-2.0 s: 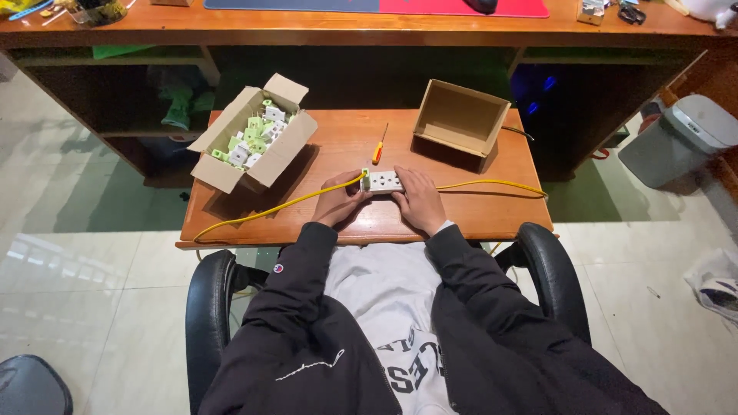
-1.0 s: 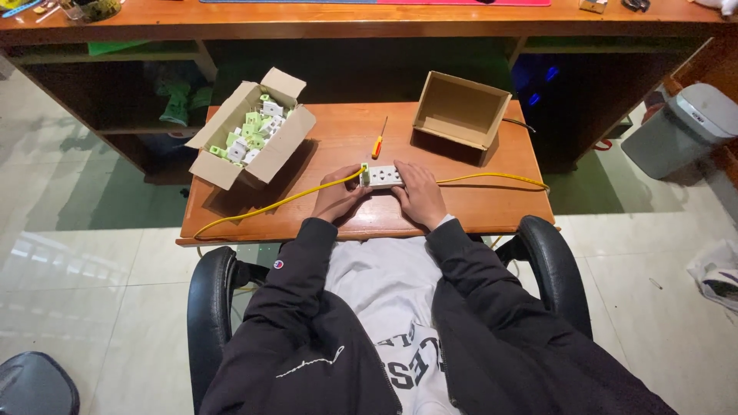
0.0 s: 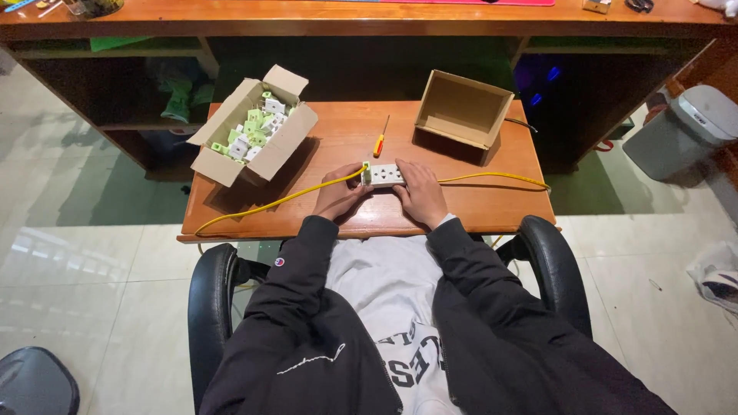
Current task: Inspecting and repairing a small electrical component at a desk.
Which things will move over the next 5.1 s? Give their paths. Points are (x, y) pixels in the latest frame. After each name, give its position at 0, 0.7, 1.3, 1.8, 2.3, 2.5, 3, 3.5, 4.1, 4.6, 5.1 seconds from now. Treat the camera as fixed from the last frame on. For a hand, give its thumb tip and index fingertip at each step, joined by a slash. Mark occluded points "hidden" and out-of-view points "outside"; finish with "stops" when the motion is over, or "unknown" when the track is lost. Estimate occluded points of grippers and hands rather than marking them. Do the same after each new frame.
left hand: (371, 189)/(365, 166) (370, 189)/(365, 166) (367, 186)/(363, 164) (370, 186)/(364, 164) (368, 186)/(363, 164) (368, 186)/(363, 164) (373, 181)/(368, 162) (379, 173)/(375, 162) (391, 178)/(385, 166) (373, 194)/(369, 164) (370, 194)/(366, 167)

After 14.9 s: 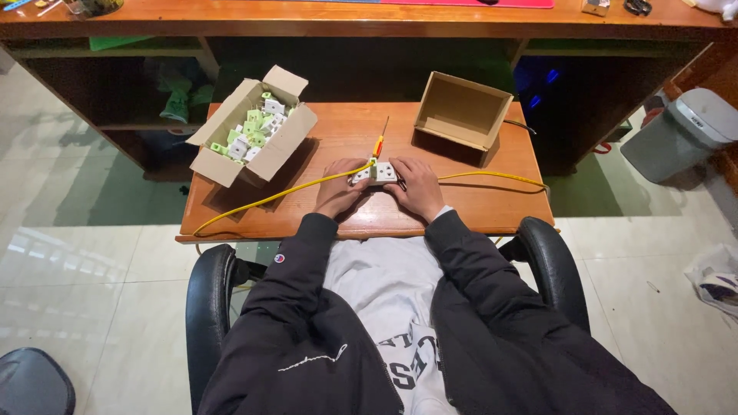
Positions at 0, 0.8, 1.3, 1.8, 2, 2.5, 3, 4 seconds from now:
right hand: (385, 186)/(389, 160) (381, 187)/(381, 160) (381, 184)/(380, 162) (382, 184)/(379, 160) (381, 183)/(378, 159) (378, 183)/(379, 158) (460, 12)/outside outside

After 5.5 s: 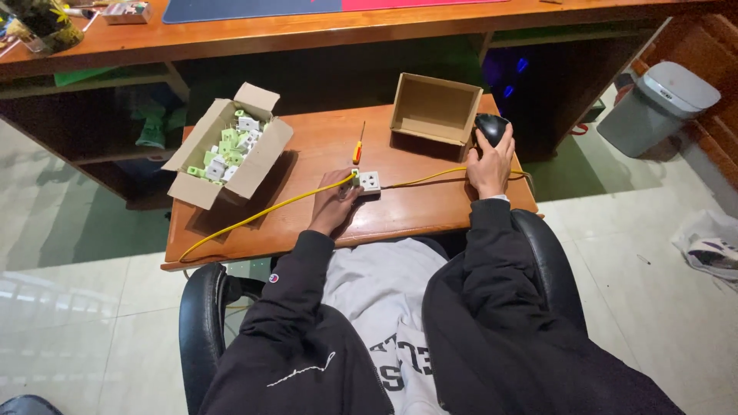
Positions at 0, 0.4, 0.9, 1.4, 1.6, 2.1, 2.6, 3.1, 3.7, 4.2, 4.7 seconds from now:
white power strip: (367, 182) (367, 181) (366, 182) (364, 184) (365, 187) (395, 161) (400, 155) stops
green plug with yellow cord: (355, 178) (356, 177) (356, 177) (355, 177) (354, 177) (337, 174) (351, 170) (361, 180) (342, 168) (326, 159) (322, 161)
red and yellow screwdriver: (359, 148) (359, 148) (359, 148) (359, 148) (359, 148) (359, 148) (359, 148) (359, 148) (355, 149) (353, 155) (360, 171)
black computer mouse: (490, 128) (481, 127) (476, 134) stops
left hand: (362, 190)/(357, 170) (360, 190)/(356, 168) (363, 186)/(358, 169) (361, 186)/(358, 174) (366, 184)/(356, 169) (343, 178)/(341, 164) (350, 174)/(349, 165) (369, 200)/(374, 193) (350, 176)/(346, 168) (332, 164)/(330, 164) (326, 168)/(320, 167)
right hand: (472, 150)/(477, 130) (465, 151)/(462, 138) (434, 166)/(430, 151) (365, 197)/(362, 171) (365, 200)/(363, 175) (404, 178)/(410, 152) (365, 188)/(368, 161) (356, 193)/(354, 166) (352, 179)/(348, 151) (345, 185)/(342, 165) (362, 172)/(362, 169)

